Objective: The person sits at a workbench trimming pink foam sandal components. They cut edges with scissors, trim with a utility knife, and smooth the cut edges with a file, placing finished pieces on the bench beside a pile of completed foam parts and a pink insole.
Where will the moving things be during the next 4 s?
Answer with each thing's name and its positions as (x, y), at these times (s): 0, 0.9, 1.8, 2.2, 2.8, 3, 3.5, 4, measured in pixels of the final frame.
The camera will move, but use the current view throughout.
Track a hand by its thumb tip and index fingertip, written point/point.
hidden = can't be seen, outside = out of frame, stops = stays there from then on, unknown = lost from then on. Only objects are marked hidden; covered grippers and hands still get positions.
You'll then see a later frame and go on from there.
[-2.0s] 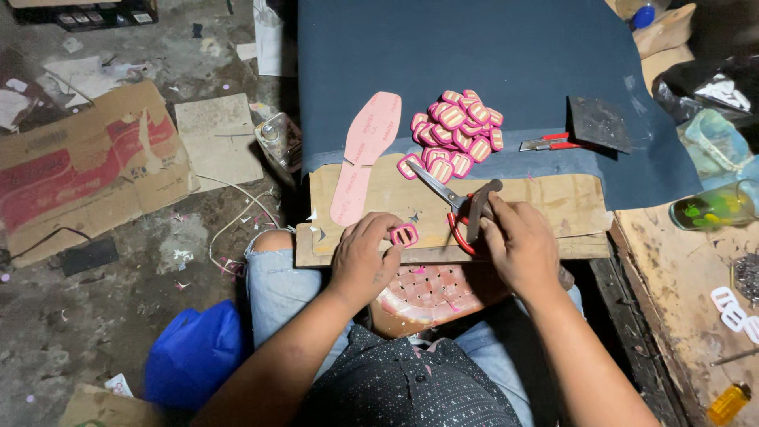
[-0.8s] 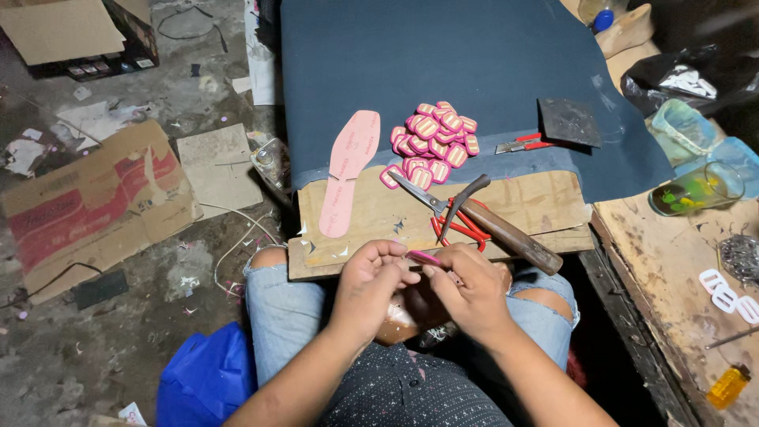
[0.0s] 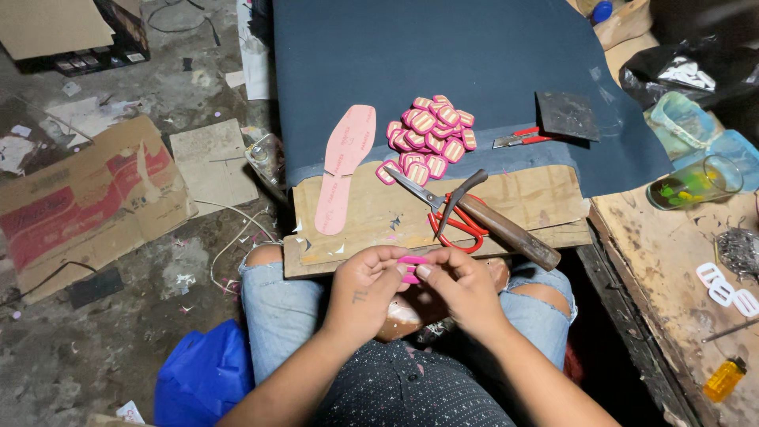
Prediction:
pink slotted buckle: (410, 268) (490, 168) (505, 106) stops
pink slotted buckle: hidden hidden (470, 146) (428, 224) (385, 243) stops
wooden-handled cobbler's hammer: (491, 219) (491, 219) (491, 219) (491, 219) (491, 219) (490, 213) (539, 195) (546, 209)
left hand: (400, 266)/(410, 253) (399, 218)/(389, 224) (400, 225)/(388, 230) (404, 229)/(405, 210) (381, 250)/(382, 232) (381, 246)/(380, 229) (383, 245)/(384, 231) (379, 239)/(377, 229)
right hand: (426, 272)/(422, 267) (499, 168)/(497, 166) (466, 151)/(472, 144) (436, 232)/(433, 220) (463, 239)/(468, 219) (483, 223)/(497, 197) (534, 201)/(552, 188) (454, 235)/(459, 210)

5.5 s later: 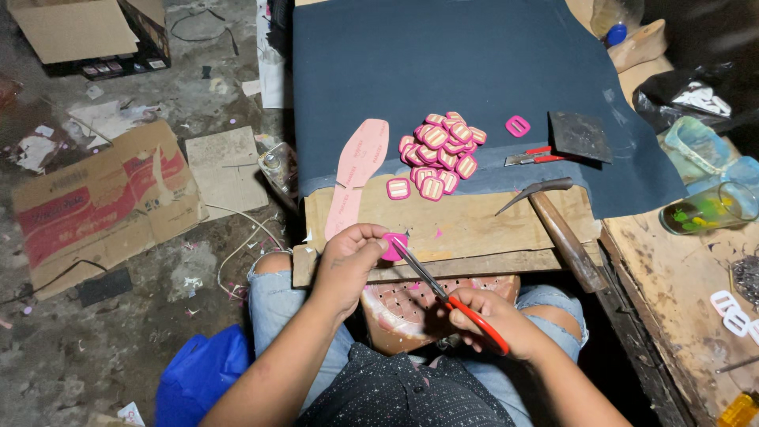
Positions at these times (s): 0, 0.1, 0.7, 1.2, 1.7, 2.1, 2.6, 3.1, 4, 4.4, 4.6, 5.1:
left hand: (384, 243)/(388, 235) (383, 243)/(388, 235) (382, 247)/(385, 229) (376, 235)/(386, 240) (379, 235)/(391, 244) (379, 238)/(389, 251) (386, 240)/(388, 238) stops
right hand: (451, 315)/(443, 316) (447, 316)/(448, 320) (445, 321)/(450, 323) (449, 319)/(441, 321) (449, 316)/(451, 323) (442, 323)/(459, 329) (448, 311)/(439, 316) (453, 312)/(445, 316) (443, 320)/(453, 325) (444, 318)/(447, 324) (441, 318)/(445, 324) (440, 320)/(452, 329)

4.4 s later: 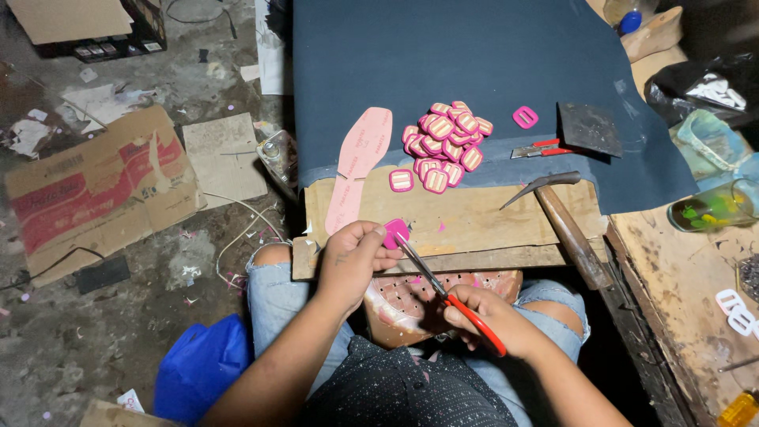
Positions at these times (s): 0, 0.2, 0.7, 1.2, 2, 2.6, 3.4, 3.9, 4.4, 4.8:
red-handled scissors: (447, 297) (445, 296) (444, 298) (443, 297) (438, 299) (443, 300) (445, 299) (439, 296) (443, 271) (445, 217)
left hand: (380, 229)/(389, 234) (381, 232)/(389, 236) (382, 233)/(388, 236) (381, 230)/(390, 236) (380, 233)/(389, 239) (380, 236)/(378, 218) (377, 227)/(387, 233) (377, 227)/(389, 237) (367, 227)/(375, 233) (390, 253)/(391, 225)
right hand: (444, 312)/(447, 318) (441, 313)/(445, 318) (441, 314)/(452, 323) (440, 311)/(448, 322) (434, 314)/(440, 324) (439, 318)/(443, 320) (444, 314)/(440, 319) (432, 316)/(452, 318) (445, 299)/(473, 292) (456, 239)/(462, 213)

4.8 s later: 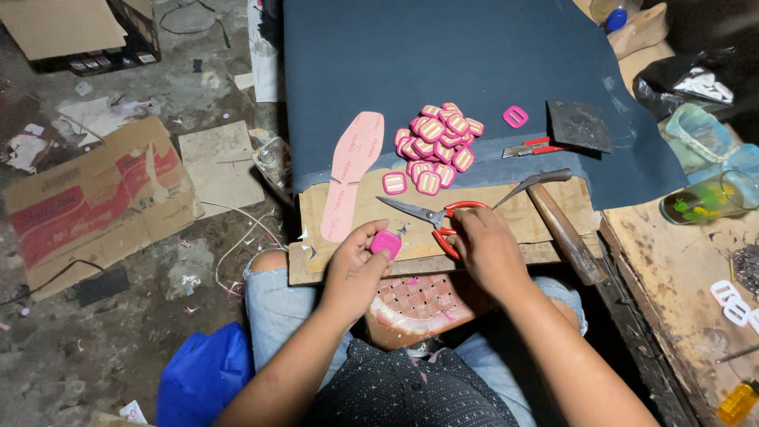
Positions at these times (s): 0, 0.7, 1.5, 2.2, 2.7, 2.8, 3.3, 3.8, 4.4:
pink slotted buckle: (385, 244) (400, 247) (413, 254) (407, 258) (425, 279) (425, 280) (417, 254) (421, 280) (383, 248)
wooden-handled cobbler's hammer: (556, 221) (545, 211) (456, 298) (474, 287) (479, 280) (478, 281) (463, 305) (468, 307) (462, 259)
left hand: (386, 255)/(386, 228) (392, 247)/(390, 243) (404, 261)/(408, 257) (398, 266)/(400, 255) (418, 272)/(426, 266) (417, 276)/(421, 271) (409, 268)/(409, 263) (410, 277)/(411, 278) (370, 266)/(373, 252)
right hand: (451, 240)/(456, 213) (531, 219)/(554, 213) (433, 304)/(427, 280) (438, 282)/(450, 275) (440, 279)/(440, 262) (439, 278)/(439, 261) (435, 306)/(439, 295) (425, 306)/(447, 306) (445, 272)/(453, 254)

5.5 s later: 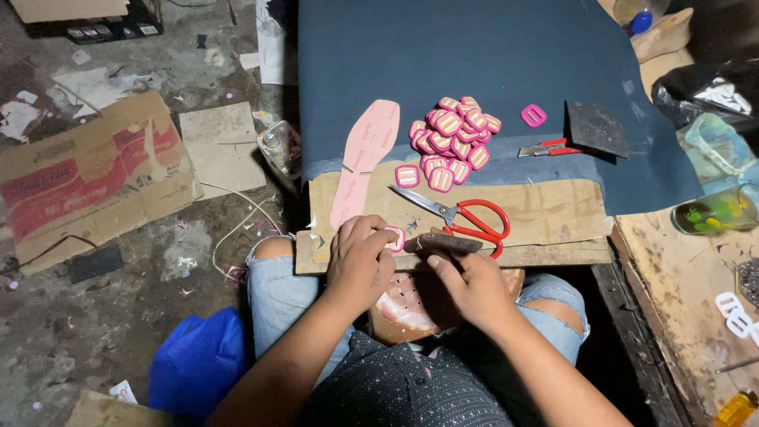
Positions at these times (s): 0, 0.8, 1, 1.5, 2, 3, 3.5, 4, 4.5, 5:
pink slotted buckle: (393, 238) (396, 233) (397, 234) (397, 234) (399, 237) (394, 236) (397, 229) (406, 233) (417, 253) (413, 248)
wooden-handled cobbler's hammer: (459, 254) (442, 239) (442, 247) (440, 247) (441, 257) (440, 243) (478, 266) (456, 296) (469, 284) (459, 300)
left hand: (387, 253)/(394, 236) (391, 250)/(397, 246) (390, 253)/(391, 248) (386, 252)/(386, 239) (389, 252)/(389, 225) (394, 252)/(390, 241) (388, 239)/(390, 228) (397, 243)/(397, 237) (407, 256)/(412, 254) (397, 259)/(403, 255)
right hand: (433, 262)/(432, 247) (424, 248)/(423, 232) (427, 260)/(425, 243) (421, 261)/(421, 247) (426, 265)/(424, 237) (421, 248)/(418, 227) (457, 268)/(460, 254) (439, 294)/(438, 255) (440, 289)/(436, 252) (437, 303)/(429, 262)

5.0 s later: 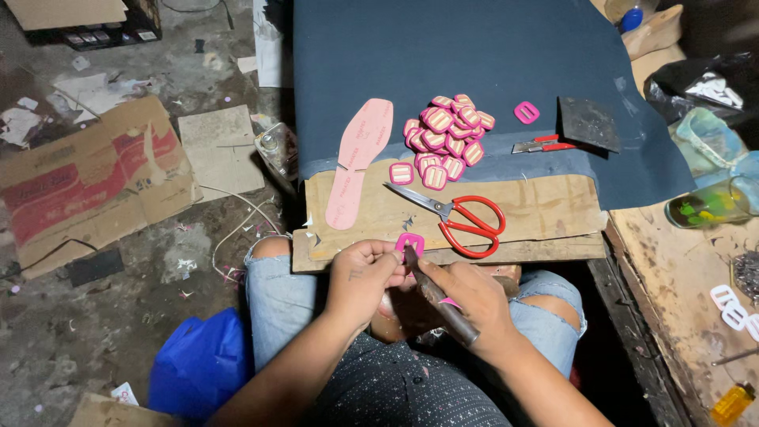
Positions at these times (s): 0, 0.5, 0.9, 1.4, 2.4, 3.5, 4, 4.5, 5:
pink slotted buckle: (409, 247) (415, 257) (404, 261) (408, 264) (407, 273) (387, 237) (388, 237) stops
wooden-handled cobbler's hammer: (454, 297) (456, 294) (457, 290) (453, 298) (457, 295) (451, 249) (437, 270) (425, 261) (430, 254)
left hand: (394, 258)/(399, 254) (402, 266)/(402, 250) (394, 260)/(400, 254) (395, 272)/(404, 265) (405, 265)/(415, 263) (381, 255)/(380, 248) stops
right hand: (433, 300)/(424, 259) (427, 302)/(415, 265) (429, 296)/(428, 265) (422, 297)/(422, 271) (429, 300)/(429, 274) (432, 260)/(433, 226) (426, 283)/(411, 254) (414, 272)/(398, 237) (414, 270)/(413, 251)

